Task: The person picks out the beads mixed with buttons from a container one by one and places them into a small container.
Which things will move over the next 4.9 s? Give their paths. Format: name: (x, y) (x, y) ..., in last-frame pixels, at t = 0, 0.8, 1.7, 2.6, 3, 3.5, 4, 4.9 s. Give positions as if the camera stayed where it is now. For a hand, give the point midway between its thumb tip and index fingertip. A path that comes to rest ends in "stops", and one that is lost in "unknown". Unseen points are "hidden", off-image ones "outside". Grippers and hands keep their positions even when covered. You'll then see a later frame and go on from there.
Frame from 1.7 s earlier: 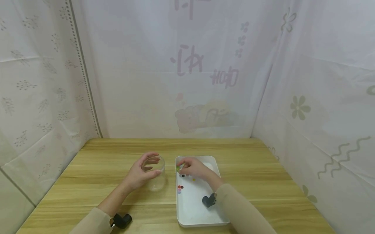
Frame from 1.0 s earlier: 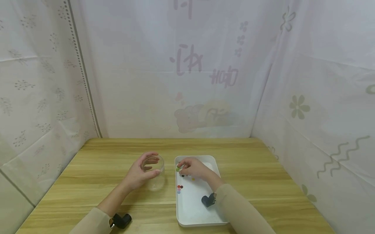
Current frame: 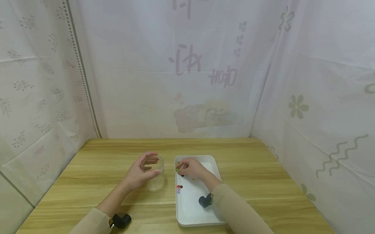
pale yellow bead: (177, 170) (177, 169) (179, 165) (180, 158) (182, 154) (182, 153) (177, 151) (166, 149)
right hand: (184, 172) (184, 171) (185, 169) (185, 161) (187, 157) (187, 155) (182, 153) (171, 151)

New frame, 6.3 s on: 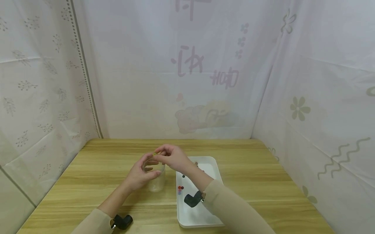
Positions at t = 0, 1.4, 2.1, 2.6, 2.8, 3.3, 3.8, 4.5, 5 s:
pale yellow bead: (154, 154) (155, 187) stops
right hand: (160, 156) (171, 154) (184, 153) (194, 154) (197, 157) (200, 165) (204, 169) (200, 167) (197, 168)

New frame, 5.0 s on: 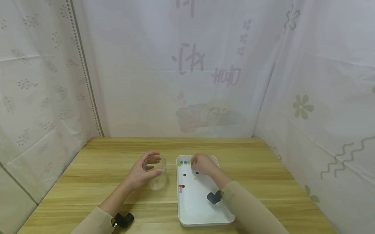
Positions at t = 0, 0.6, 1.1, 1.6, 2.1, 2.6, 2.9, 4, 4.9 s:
brown bead: (192, 162) (191, 163) (191, 163) (191, 163) (192, 163) (191, 162) (192, 161) (188, 155) (180, 151)
right hand: (198, 166) (198, 167) (198, 167) (198, 167) (198, 167) (198, 165) (199, 165) (194, 156) (186, 153)

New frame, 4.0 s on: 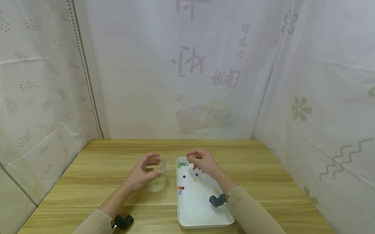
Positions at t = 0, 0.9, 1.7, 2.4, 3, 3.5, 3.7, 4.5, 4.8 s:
brown bead: (187, 157) (180, 153) (173, 150) (166, 151) (160, 152) (154, 155) (153, 156) (151, 188) hidden
right hand: (193, 158) (186, 155) (179, 152) (172, 153) (166, 155) (161, 157) (161, 157) (164, 153) (170, 152)

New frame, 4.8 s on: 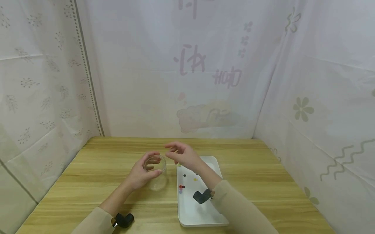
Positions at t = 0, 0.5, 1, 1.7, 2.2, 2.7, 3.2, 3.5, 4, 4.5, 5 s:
blue bead: (185, 163) (185, 163) (185, 163) (185, 163) (185, 163) (185, 163) (185, 164) (185, 165) (182, 166) (181, 167) (180, 169)
right hand: (171, 151) (180, 151) (187, 152) (192, 158) (192, 165) (190, 166) (191, 167) (192, 167) (190, 168) stops

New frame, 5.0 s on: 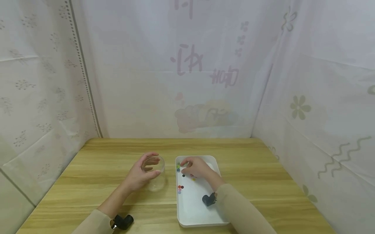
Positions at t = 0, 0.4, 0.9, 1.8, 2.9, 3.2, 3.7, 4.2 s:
blue bead: (178, 170) (178, 170) (178, 169) (179, 168) (179, 156) (180, 156) (179, 154) (176, 154)
right hand: (188, 170) (185, 171) (185, 172) (184, 171) (186, 159) (186, 158) (186, 156) (182, 156)

